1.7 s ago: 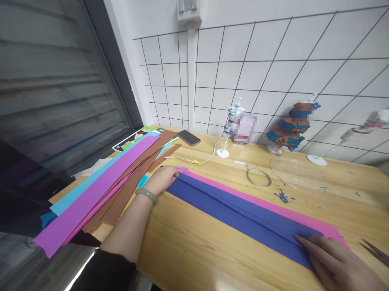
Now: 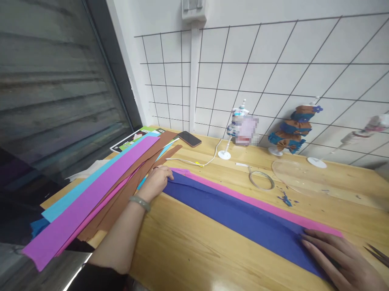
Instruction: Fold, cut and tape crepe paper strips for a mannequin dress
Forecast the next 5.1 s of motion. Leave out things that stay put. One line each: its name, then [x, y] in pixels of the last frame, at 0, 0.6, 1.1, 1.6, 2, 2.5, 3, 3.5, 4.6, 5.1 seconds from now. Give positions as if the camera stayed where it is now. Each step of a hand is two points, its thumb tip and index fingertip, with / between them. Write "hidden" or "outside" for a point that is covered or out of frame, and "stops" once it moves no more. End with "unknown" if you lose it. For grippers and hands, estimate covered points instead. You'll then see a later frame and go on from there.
dark blue crepe paper strip: [231, 212] [236, 216] [235, 225] [232, 253] stops
pink crepe paper strip: [252, 201] [252, 201] [252, 201] [252, 201] [256, 204] [262, 215] [270, 216] [268, 214] [269, 214] [273, 215]
left hand: [165, 177]/[174, 180] [184, 183]/[183, 179] [177, 183]/[175, 183] [186, 186]/[187, 181] [195, 195]/[200, 192] [182, 179]/[188, 177] [205, 209]/[209, 195] [203, 206]/[207, 195] stops
right hand: [314, 256]/[300, 241] [299, 247]/[296, 223] [317, 257]/[308, 244] unknown

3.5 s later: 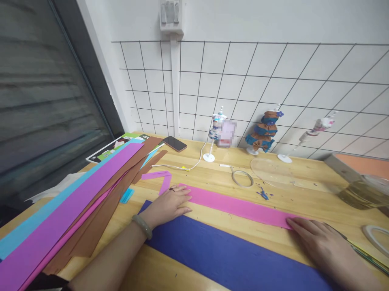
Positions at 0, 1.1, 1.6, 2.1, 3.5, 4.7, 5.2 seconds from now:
pink crepe paper strip: [248, 210] [247, 209] [248, 210] [244, 210] [227, 201] [230, 201] [244, 210]
thin, nearly empty tape roll: [242, 178] [242, 178] [242, 178] [239, 176] [221, 194] [218, 195] [278, 198]
left hand: [191, 210]/[194, 199] [190, 210]/[194, 198] [190, 210]/[193, 198] [189, 211]/[192, 200] [194, 214]/[196, 195] [190, 208]/[190, 207] [190, 207]/[191, 206]
right hand: [300, 237]/[287, 223] [314, 250]/[300, 234] [301, 216]/[290, 212] [235, 181]/[238, 186] [224, 214]/[218, 211] [222, 210]/[220, 212] [271, 211]/[271, 211]

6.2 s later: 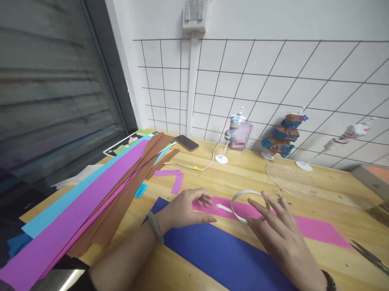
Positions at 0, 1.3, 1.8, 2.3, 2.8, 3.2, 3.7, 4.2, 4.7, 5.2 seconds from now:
thin, nearly empty tape roll: [250, 207] [241, 208] [236, 212] [237, 223] [240, 224] [250, 222] [246, 219] [237, 243] [234, 255] [247, 249]
left hand: [216, 220]/[213, 202] [189, 201]/[196, 193] [189, 199]/[187, 203] [185, 204]/[189, 196] [186, 198]/[189, 192] [197, 199]/[196, 194] [193, 194]/[193, 188] [183, 175]/[181, 173] stops
right hand: [255, 229]/[247, 223] [238, 217]/[238, 209] [234, 217]/[229, 213] [229, 218]/[230, 219] [232, 213]/[231, 215] [256, 199]/[257, 211] [247, 202]/[245, 207] [229, 223]/[224, 226] [225, 233]/[221, 237] [239, 221]/[241, 232]

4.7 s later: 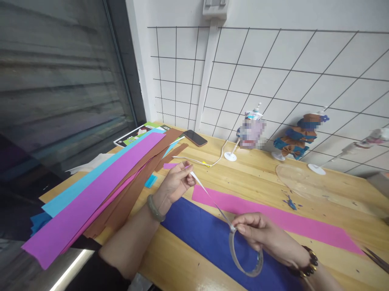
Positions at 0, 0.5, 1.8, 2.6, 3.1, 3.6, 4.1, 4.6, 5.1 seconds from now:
thin, nearly empty tape roll: [246, 250] [258, 245] [261, 189] [271, 169] [262, 176] stops
thicker white tape roll: hidden hidden hidden hidden outside outside [342, 214] [248, 199] [238, 188]
left hand: [194, 166]/[191, 166] [195, 168]/[192, 168] [224, 205]/[216, 202] [220, 195]/[213, 207] [212, 194]/[208, 200] [210, 190]/[210, 193] [213, 192]/[212, 193] [224, 196]/[228, 196] [223, 194]/[220, 193]
right hand: [237, 228]/[231, 231] [251, 217]/[252, 229] [282, 181]/[280, 178] [267, 177]/[265, 171] [283, 198]/[277, 195] outside [327, 235]/[325, 232] [246, 223]/[233, 219] [253, 223]/[254, 204]

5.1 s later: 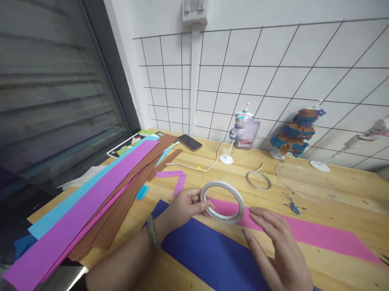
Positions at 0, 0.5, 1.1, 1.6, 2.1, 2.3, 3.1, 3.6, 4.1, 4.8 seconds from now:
thicker white tape roll: [222, 202] [240, 215] [236, 219] [241, 218] [237, 221] [229, 221] [245, 238] [242, 243] [241, 244] [249, 224]
left hand: [213, 205]/[212, 202] [221, 216]/[221, 202] [225, 240]/[233, 233] [226, 239]/[234, 236] [229, 250]/[232, 243] [230, 249]/[224, 246] [227, 249]/[238, 243] [227, 253]/[238, 256] [228, 258]/[235, 257] [225, 229]/[219, 217]
right hand: [248, 237]/[246, 216] [242, 231]/[231, 222] [249, 214]/[238, 214] [239, 230]/[234, 222] [251, 216]/[238, 213] [239, 223]/[230, 227] [243, 222]/[241, 231] [239, 224]/[237, 234] [237, 224]/[238, 236] [257, 213]/[252, 226]

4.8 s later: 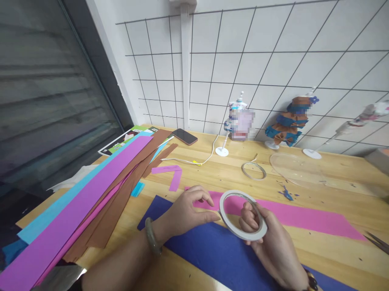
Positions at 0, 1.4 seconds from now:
thicker white tape roll: [243, 215] [239, 198]
left hand: [221, 220]/[215, 208] [196, 188]/[193, 192]
right hand: [252, 203]/[247, 215] [245, 222]/[243, 217]

